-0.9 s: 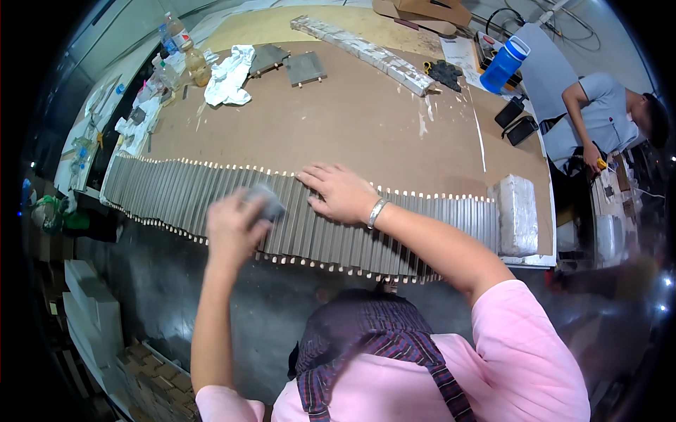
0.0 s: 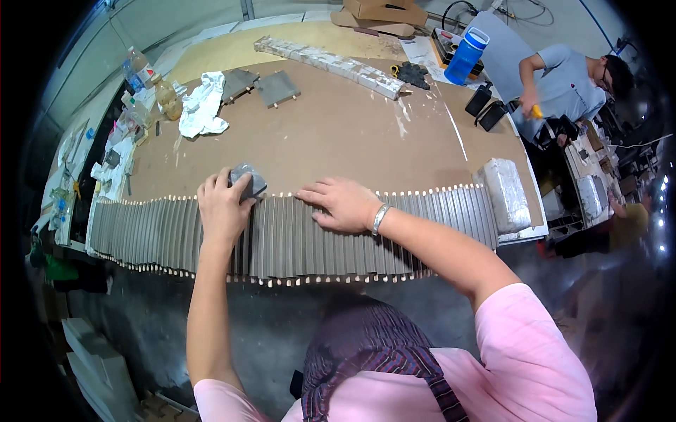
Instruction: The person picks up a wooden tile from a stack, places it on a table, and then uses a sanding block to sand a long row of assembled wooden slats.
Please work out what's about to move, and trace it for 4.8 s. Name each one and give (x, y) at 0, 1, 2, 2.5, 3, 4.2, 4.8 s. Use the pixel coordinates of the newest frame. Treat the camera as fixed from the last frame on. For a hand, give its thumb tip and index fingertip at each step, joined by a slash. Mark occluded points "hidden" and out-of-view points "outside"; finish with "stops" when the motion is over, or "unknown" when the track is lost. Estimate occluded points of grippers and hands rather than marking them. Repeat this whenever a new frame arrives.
gray sanding block: (247, 180) (220, 381) (207, 290) (219, 244) (175, 218) (203, 217) (171, 181)
left hand: (254, 202)/(253, 177) (232, 388)/(215, 381) (219, 312)/(203, 284) (210, 263)/(202, 239) (189, 237)/(177, 213) (189, 235)/(193, 211) (173, 194)/(166, 172)
right hand: (317, 214)/(301, 191) (280, 174)/(289, 173) (257, 217)/(240, 194) (258, 221)/(240, 197) (258, 224)/(241, 198) (269, 225)/(257, 194) (265, 222)/(254, 192)

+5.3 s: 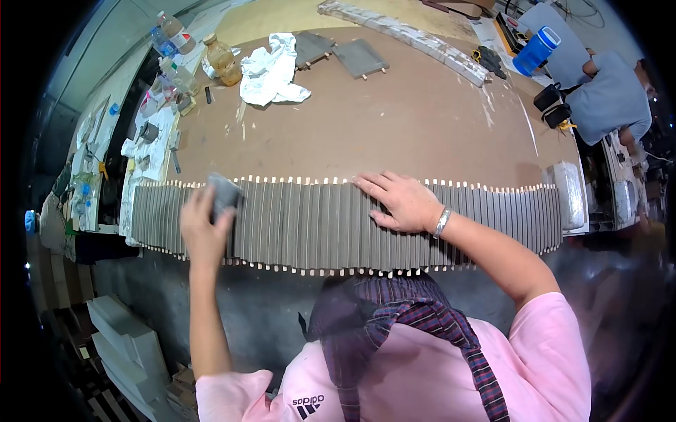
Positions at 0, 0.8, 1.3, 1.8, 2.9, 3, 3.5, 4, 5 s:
gray sanding block: (224, 196) (262, 242) (260, 284) (235, 200) (239, 118) stops
left hand: (234, 219)/(221, 195) (260, 272)/(259, 241) (256, 308)/(261, 281) (238, 223)/(230, 194) (278, 285)/(281, 292) (278, 283)/(280, 285) (275, 282)/(278, 283) (213, 241)/(214, 227) (212, 273)/(216, 267)

